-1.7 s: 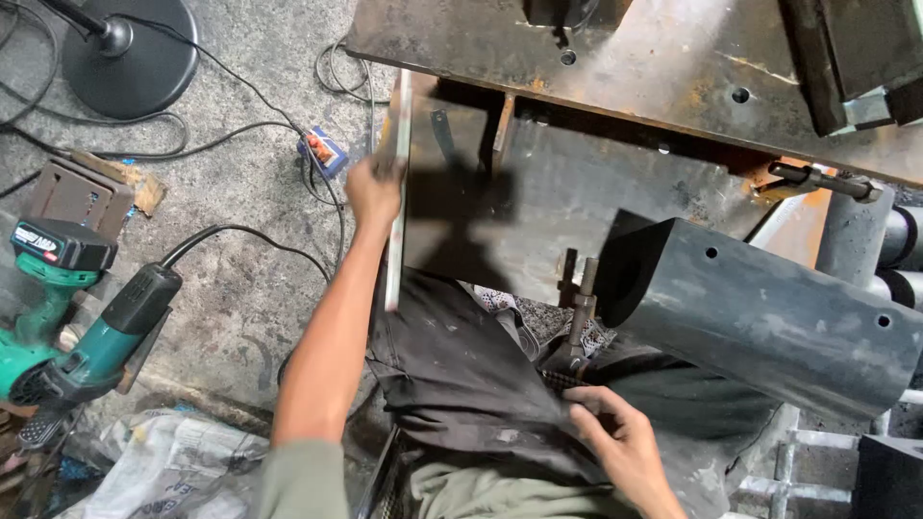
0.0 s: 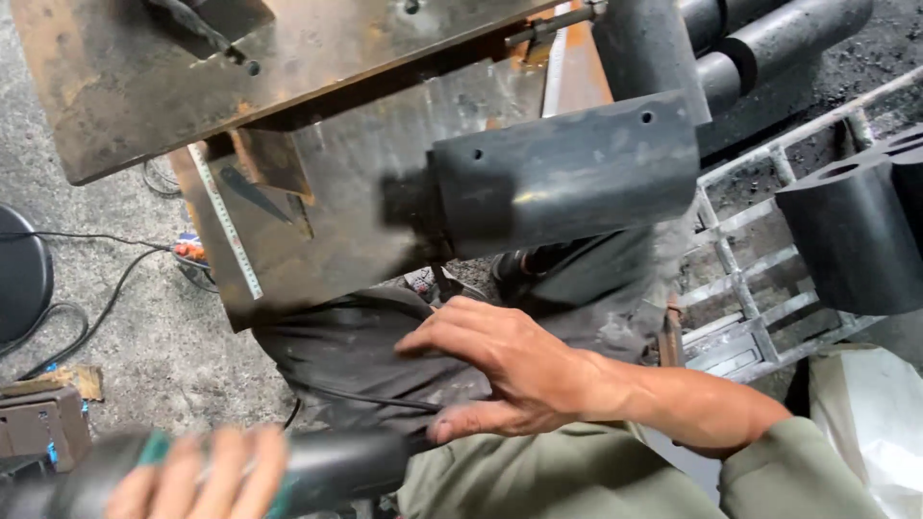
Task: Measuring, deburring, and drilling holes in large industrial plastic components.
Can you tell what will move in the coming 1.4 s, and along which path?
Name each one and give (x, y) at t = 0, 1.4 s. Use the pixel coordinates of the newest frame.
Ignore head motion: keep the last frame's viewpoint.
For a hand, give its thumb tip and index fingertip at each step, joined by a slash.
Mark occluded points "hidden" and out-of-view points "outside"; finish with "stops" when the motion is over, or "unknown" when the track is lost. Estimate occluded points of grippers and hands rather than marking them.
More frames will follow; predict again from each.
right hand: (436, 444)/(413, 364) (787, 483)/(748, 428)

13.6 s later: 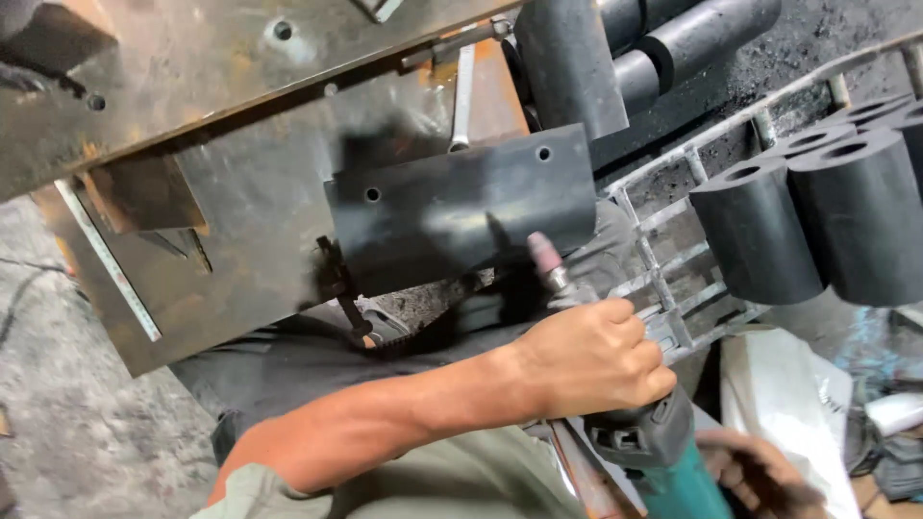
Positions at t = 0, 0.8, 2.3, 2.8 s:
teal and black corded die grinder: (646, 435) (704, 399) (635, 261) (650, 253)
black D-shaped plastic block with drilled holes: (461, 212) (421, 205) (425, 245) (463, 236)
left hand: (638, 376)/(627, 375) (563, 234)/(562, 214) (362, 287)/(337, 266) (384, 303)/(362, 285)
right hand: (756, 463)/(717, 428) (663, 433)/(656, 378) (629, 300)/(593, 253) (617, 293)/(609, 249)

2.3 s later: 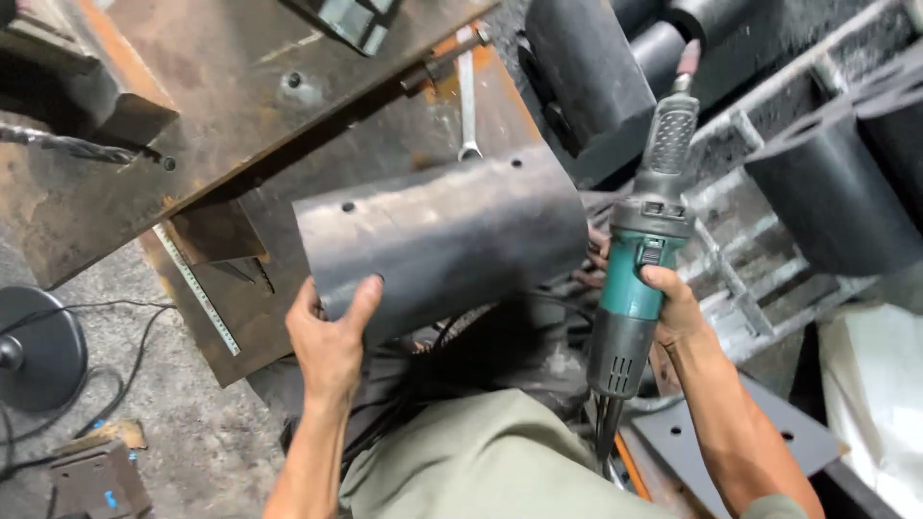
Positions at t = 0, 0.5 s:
black D-shaped plastic block with drilled holes: (444, 245) (479, 233)
left hand: (373, 282)/(355, 267) (402, 298)/(385, 285)

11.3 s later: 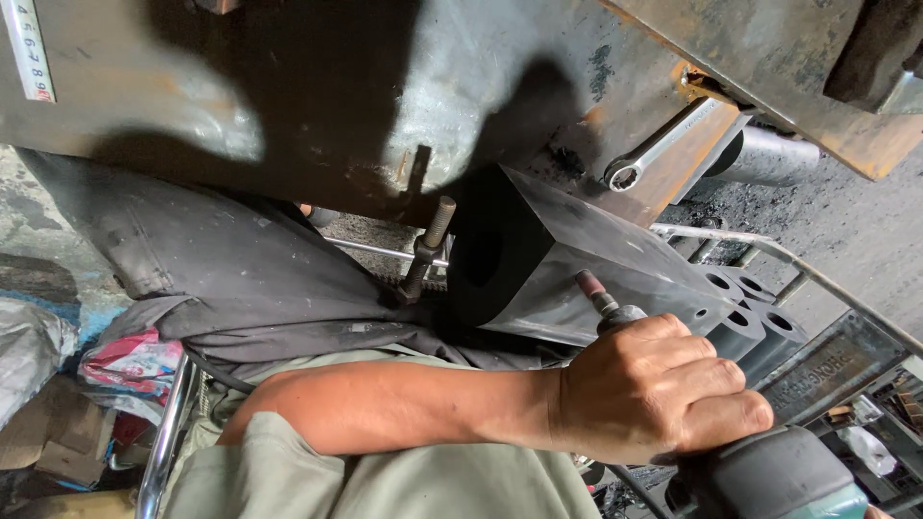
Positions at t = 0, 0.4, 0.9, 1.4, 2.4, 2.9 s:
teal and black corded die grinder: (757, 479) (766, 489) outside outside outside outside
left hand: (741, 422)/(748, 414) (749, 430)/(762, 420) outside outside outside outside

